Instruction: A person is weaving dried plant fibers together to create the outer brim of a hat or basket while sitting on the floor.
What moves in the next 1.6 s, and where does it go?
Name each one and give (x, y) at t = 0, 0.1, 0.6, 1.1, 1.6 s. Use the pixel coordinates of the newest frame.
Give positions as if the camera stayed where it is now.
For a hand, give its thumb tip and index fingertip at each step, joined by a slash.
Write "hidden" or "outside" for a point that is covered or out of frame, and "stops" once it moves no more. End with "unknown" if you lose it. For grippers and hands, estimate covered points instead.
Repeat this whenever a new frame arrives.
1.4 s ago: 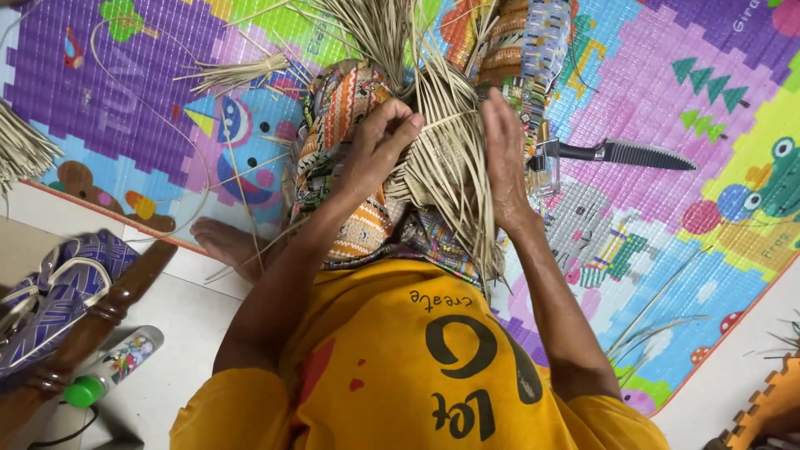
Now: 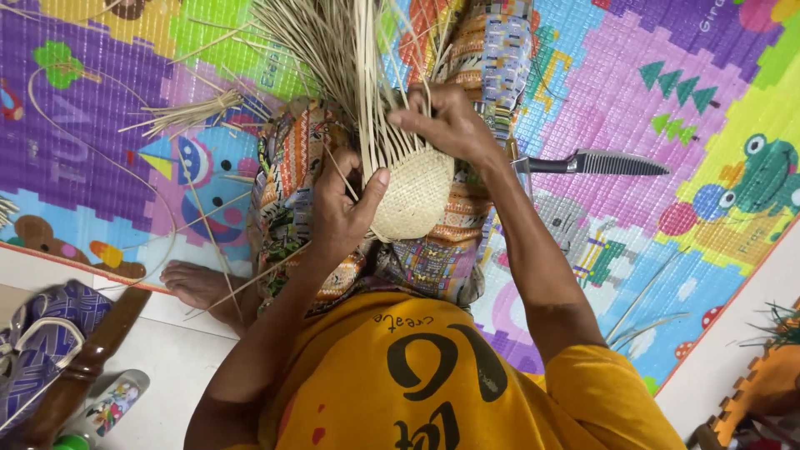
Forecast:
left hand: (381, 169)/(363, 177) (384, 175)/(370, 181) (385, 174)/(376, 174) (385, 173)/(369, 177) (387, 176)/(380, 172)
right hand: (395, 119)/(409, 126) (388, 83)/(411, 109) (445, 127)/(433, 125) (420, 143)/(422, 133) (423, 131)/(423, 124)

